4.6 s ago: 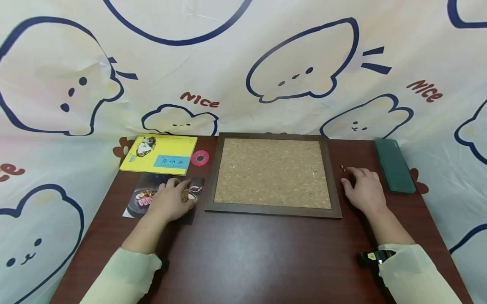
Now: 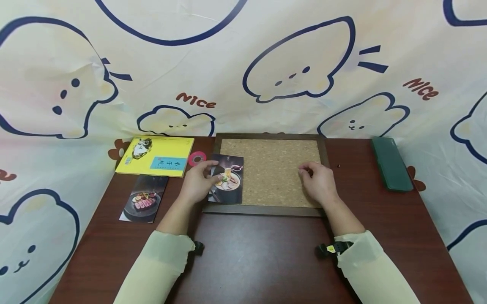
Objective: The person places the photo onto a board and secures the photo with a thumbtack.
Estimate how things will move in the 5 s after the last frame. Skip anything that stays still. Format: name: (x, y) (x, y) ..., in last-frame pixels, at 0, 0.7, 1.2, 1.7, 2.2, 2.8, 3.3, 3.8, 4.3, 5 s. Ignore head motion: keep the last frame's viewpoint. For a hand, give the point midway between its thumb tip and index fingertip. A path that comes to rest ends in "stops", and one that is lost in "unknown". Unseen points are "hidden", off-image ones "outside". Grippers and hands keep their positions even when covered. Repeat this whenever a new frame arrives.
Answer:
ramen photo: (226, 179) (236, 175) (239, 173) stops
small metal thumbtack: (300, 170) (287, 168) (278, 165) (266, 163) (258, 161) (248, 157) (245, 155) (241, 155) stops
left hand: (215, 170) (225, 166) (228, 166) stops
right hand: (295, 169) (283, 167) (273, 165) (262, 162) (253, 161) (244, 157) (241, 156) (238, 156) stops

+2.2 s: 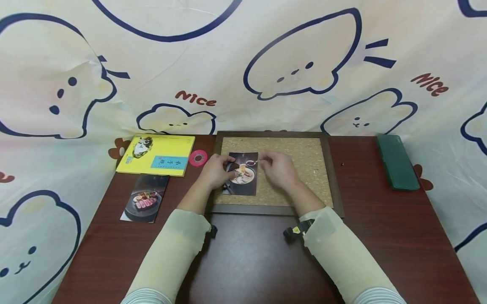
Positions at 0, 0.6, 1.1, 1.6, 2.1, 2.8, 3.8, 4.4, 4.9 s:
small metal thumbtack: (259, 160) (250, 155) (246, 154) (243, 153) stops
right hand: (255, 160) (245, 155) (242, 154) (240, 154) (238, 154) (238, 153) (237, 159) stops

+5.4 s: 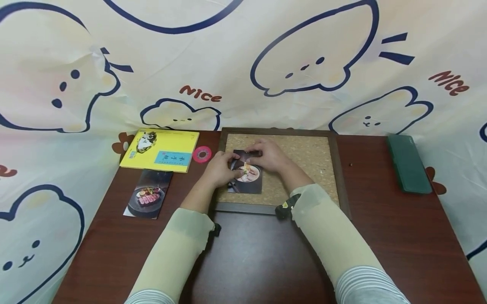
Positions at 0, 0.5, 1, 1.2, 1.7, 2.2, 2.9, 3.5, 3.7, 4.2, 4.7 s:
left hand: (236, 165) (234, 165) (232, 170) (230, 173) (220, 177) (206, 177) (186, 175) (164, 179) (159, 180) (148, 183) (144, 184)
right hand: (241, 156) (253, 158) (269, 164) (278, 167) (293, 177) (312, 178) (337, 170) (349, 165) stops

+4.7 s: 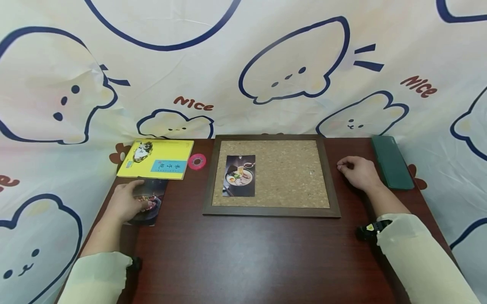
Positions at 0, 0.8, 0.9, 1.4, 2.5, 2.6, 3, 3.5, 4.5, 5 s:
steak photo: (148, 202) (147, 200) (148, 200) (153, 199) (188, 186) (193, 185) (212, 181) (232, 179) (259, 175) (271, 177)
small metal thumbtack: (338, 165) (341, 168) (341, 169) (338, 172) (326, 173) (324, 173) (317, 172) (313, 169) (296, 166) (292, 163)
left hand: (141, 192) (138, 190) (139, 190) (143, 187) (178, 175) (183, 174) (204, 171) (222, 169) (249, 168) (260, 167)
right hand: (334, 166) (338, 167) (338, 169) (335, 171) (323, 173) (321, 173) (313, 173) (309, 169) (293, 167) (289, 164)

